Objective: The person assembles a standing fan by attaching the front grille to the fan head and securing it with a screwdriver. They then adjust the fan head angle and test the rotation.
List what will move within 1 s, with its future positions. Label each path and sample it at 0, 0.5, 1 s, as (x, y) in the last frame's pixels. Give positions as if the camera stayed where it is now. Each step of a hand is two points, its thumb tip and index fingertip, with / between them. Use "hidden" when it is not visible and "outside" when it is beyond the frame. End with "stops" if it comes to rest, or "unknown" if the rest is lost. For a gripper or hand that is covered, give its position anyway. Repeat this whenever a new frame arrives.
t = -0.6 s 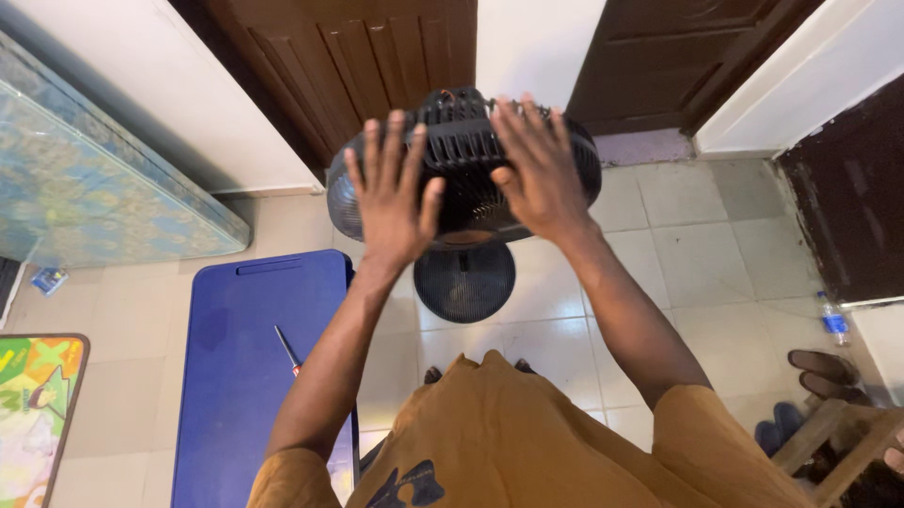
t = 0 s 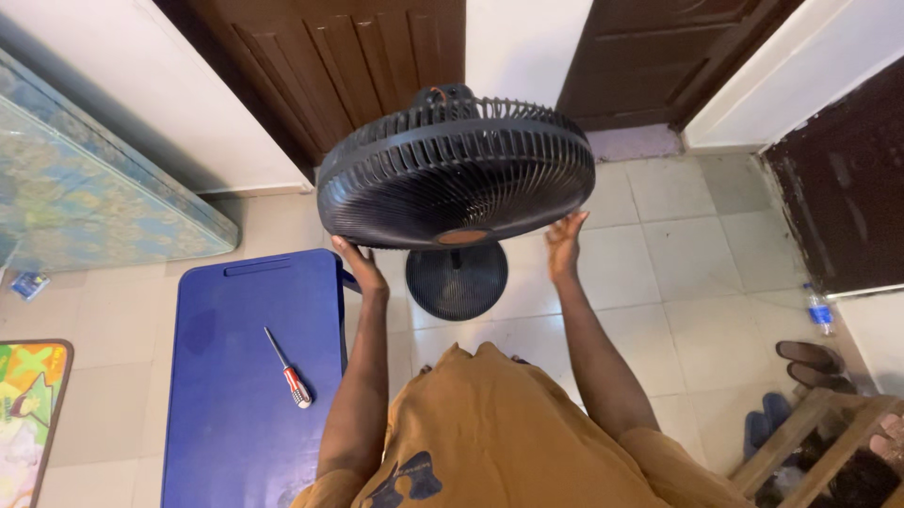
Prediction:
left hand: (336, 242)/(330, 226) (443, 275)/(468, 282) (475, 276)/(483, 289)
right hand: (588, 216)/(569, 202) (467, 276)/(463, 279) (575, 222)/(561, 236)

